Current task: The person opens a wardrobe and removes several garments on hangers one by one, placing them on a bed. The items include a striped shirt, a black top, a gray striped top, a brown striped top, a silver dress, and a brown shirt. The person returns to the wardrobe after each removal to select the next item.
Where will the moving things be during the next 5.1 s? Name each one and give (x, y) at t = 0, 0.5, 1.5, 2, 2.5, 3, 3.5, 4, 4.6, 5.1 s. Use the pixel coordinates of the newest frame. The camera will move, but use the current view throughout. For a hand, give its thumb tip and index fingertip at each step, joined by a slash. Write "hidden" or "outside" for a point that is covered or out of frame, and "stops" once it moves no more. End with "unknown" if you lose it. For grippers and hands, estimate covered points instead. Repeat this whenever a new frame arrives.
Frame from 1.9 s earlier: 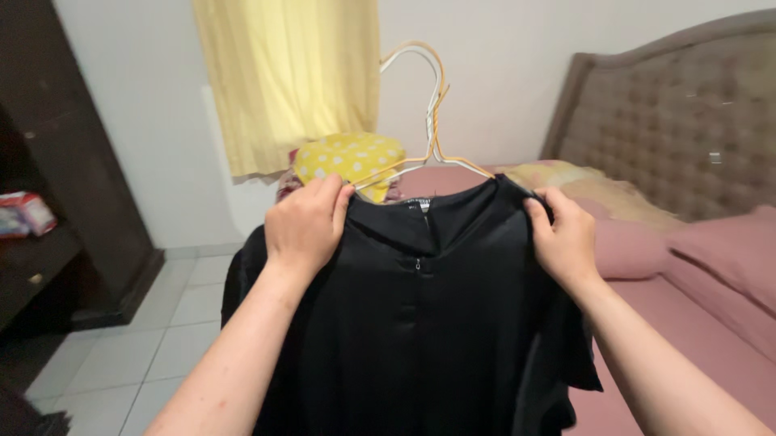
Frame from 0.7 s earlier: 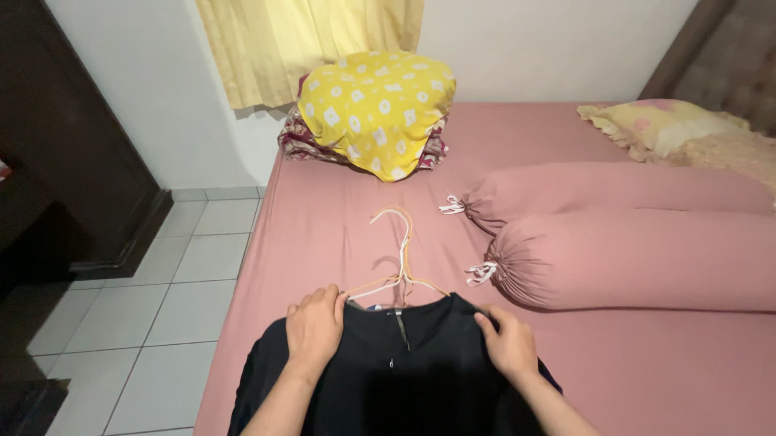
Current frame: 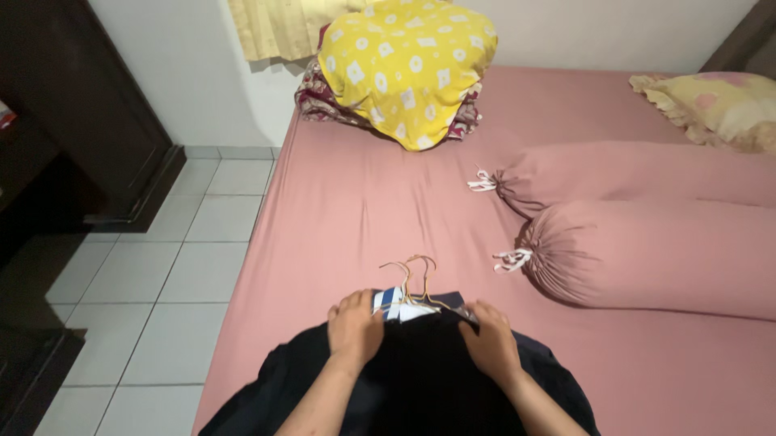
black tops on hangers: (412, 385) outside outside outside outside hidden hidden hidden hidden hidden
left hand: (381, 311)/(368, 292) (419, 336)/(404, 300) outside unknown
right hand: (462, 324)/(467, 304) (459, 332)/(464, 302) outside unknown

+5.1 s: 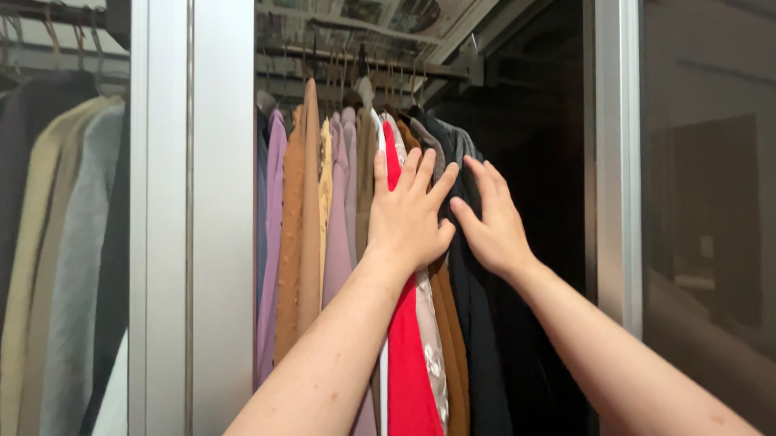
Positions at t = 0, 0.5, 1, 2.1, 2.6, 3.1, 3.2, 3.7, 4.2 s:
gray striped top and black garment on hangers: (491, 297) (480, 264) (472, 253) (491, 251) (485, 253) (486, 246) (486, 247) (498, 235) (510, 229)
left hand: (447, 218)/(451, 161) (451, 166)/(444, 131) (443, 168)/(438, 138) (443, 166)/(441, 122) (437, 177)/(435, 131) stops
right hand: (456, 202)/(470, 156) (448, 129)/(456, 119) (441, 124)/(458, 132) (446, 113)/(458, 125) (447, 105)/(457, 120) (457, 95)/(462, 107) (461, 93)/(467, 105) (479, 69)/(489, 78) (494, 54)/(497, 64)

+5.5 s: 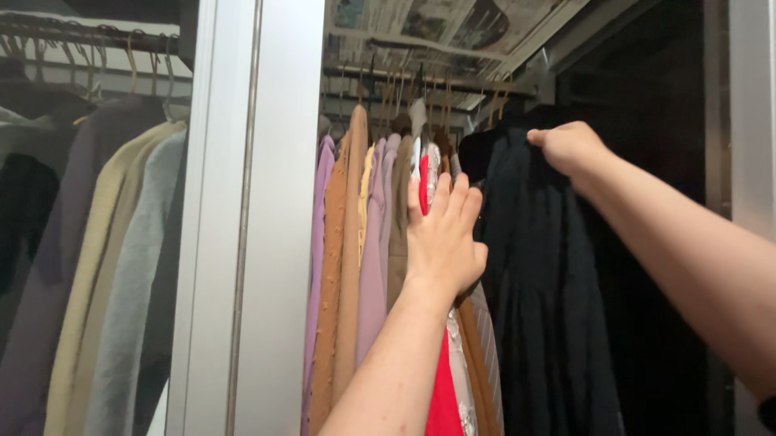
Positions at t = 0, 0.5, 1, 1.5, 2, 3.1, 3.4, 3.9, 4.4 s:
gray striped top and black garment on hangers: (552, 297) (530, 297) (525, 296) (531, 286) (565, 314) outside hidden hidden hidden
left hand: (473, 240)/(470, 188) (519, 222)/(499, 166) (500, 203)/(490, 177) (494, 203)/(488, 164) (492, 212)/(485, 176) outside/(435, 372) outside/(416, 412) unknown
right hand: (529, 134)/(540, 147) (489, 145)/(484, 157) (491, 170)/(507, 168) (502, 129)/(497, 152) (537, 157)/(532, 178) outside unknown

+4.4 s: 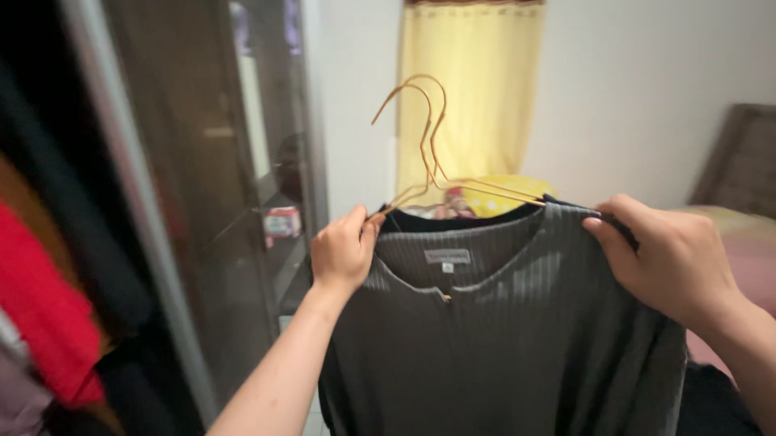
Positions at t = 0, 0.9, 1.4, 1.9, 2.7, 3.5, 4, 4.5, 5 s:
gray striped top and black garment on hangers: (491, 339) outside outside outside (669, 283) (568, 320) (550, 367) (549, 382) (549, 382)
left hand: (377, 218)/(365, 228) (660, 189)/(613, 203) (703, 196)/(655, 209) (684, 202)/(645, 212) (588, 231)/(570, 235) (527, 281)/(517, 286) (513, 326)/(504, 326) (528, 344)/(515, 327) (563, 334)/(548, 314)
right hand: (588, 221)/(604, 215) outside outside outside (700, 247)/(701, 247) (602, 300)/(604, 302) (585, 338)/(589, 340) (583, 353)/(583, 341) (582, 323)/(583, 310)

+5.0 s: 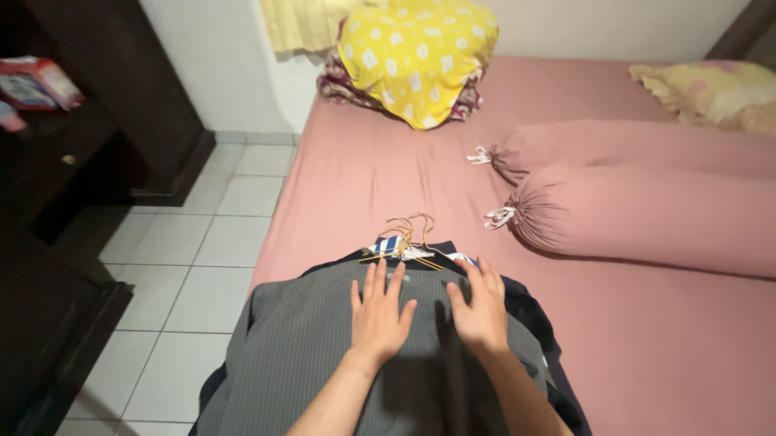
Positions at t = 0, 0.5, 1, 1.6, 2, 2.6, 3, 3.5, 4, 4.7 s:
left hand: (413, 303)/(398, 264) (394, 342)/(366, 283) outside unknown
right hand: (450, 286)/(461, 260) (432, 322)/(442, 279) outside unknown

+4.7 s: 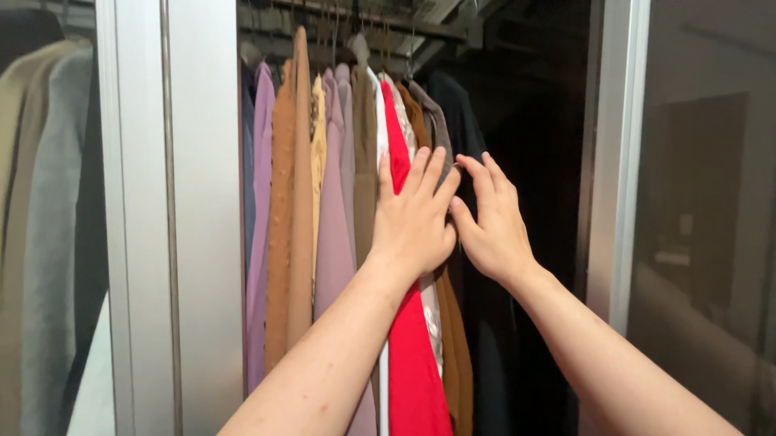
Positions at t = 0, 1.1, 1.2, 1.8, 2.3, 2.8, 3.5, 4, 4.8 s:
brown striped top and black dress on hangers: (451, 260) (464, 234) (457, 232) (463, 228) (459, 233) (453, 219) (474, 214) (534, 232) (538, 425)
left hand: (449, 214)/(453, 166) (435, 142)/(440, 95) (448, 155)/(450, 99) (467, 175)/(456, 121) (421, 150)/(419, 116) (415, 146)/(416, 96) (418, 154)/(418, 108) (439, 153)/(431, 99) (405, 262)/(378, 206)
right hand: (454, 203)/(463, 158) (490, 109)/(491, 74) (462, 104)/(473, 62) (453, 95)/(476, 76) (445, 96)/(448, 96) (443, 89)/(452, 99) (487, 42)/(488, 48) (558, 35)/(552, 42) (520, 217)/(519, 231)

